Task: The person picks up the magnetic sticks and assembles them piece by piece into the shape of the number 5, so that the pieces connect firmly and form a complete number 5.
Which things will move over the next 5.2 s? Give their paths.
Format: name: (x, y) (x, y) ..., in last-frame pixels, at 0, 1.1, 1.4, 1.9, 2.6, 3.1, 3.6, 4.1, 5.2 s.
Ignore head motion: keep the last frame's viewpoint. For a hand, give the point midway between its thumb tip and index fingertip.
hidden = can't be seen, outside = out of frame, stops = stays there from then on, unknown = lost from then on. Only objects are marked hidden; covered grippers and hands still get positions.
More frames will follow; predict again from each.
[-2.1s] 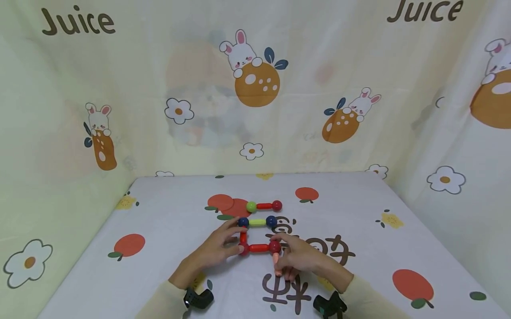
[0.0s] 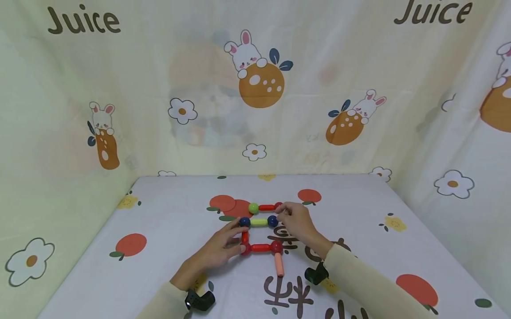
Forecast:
red magnetic ball: (279, 206) (279, 206) (280, 207) (280, 210) (281, 212) (284, 210) (286, 211) (287, 213) (287, 232)
right hand: (284, 212) (282, 204) (281, 208) (281, 210) (283, 211) (286, 209) (289, 211) (289, 212) (289, 231)

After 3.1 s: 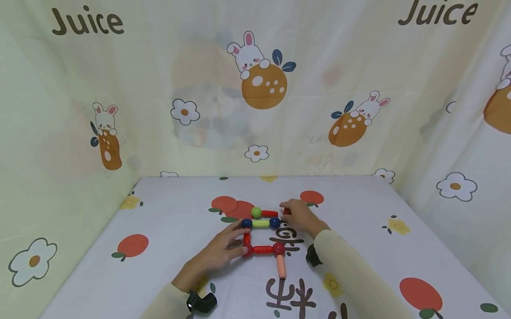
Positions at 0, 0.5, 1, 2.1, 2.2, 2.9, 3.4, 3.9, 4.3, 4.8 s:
red magnetic ball: (287, 212) (289, 213) (289, 215) (290, 234) (289, 236) (283, 261) (281, 273) (283, 283) stops
right hand: (288, 210) (291, 212) (291, 214) (291, 233) (291, 234) (285, 259) (284, 272) (285, 281) (289, 283) (290, 281)

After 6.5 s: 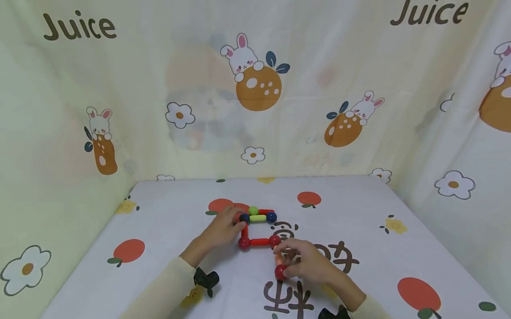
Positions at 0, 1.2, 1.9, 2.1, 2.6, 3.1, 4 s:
red magnetic stick: (266, 212) (266, 212) (267, 209) (267, 210) (267, 206) (267, 206) (259, 203)
left hand: (254, 215) (274, 210) (272, 210) (273, 210) (272, 207) (273, 207) (267, 204)
right hand: (285, 258) (285, 256) (285, 256) (285, 256) (285, 256) (286, 256) (282, 238)

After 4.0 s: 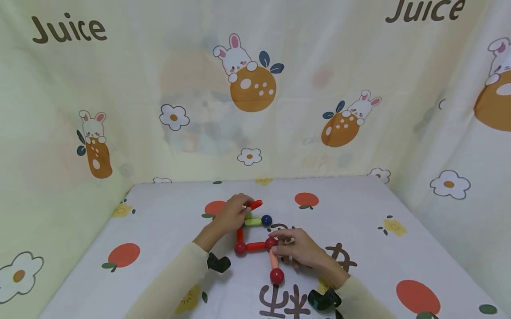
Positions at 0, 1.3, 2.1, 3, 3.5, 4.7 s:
red magnetic stick: (255, 205) (253, 266) (258, 280) stops
left hand: (263, 205) (260, 264) (265, 277) (263, 272) (258, 252) (255, 204)

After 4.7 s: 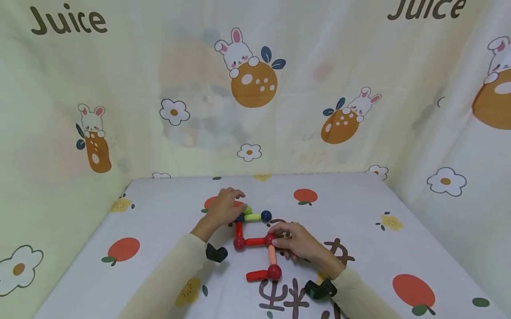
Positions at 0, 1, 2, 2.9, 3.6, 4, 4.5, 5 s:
green magnetic ball: (248, 210) (249, 210) (246, 205) (247, 217) (237, 237) (234, 250) (238, 272) (239, 273)
left hand: (255, 200) (260, 209) (257, 202) (259, 215) (252, 233) (249, 247) (254, 269) (258, 274)

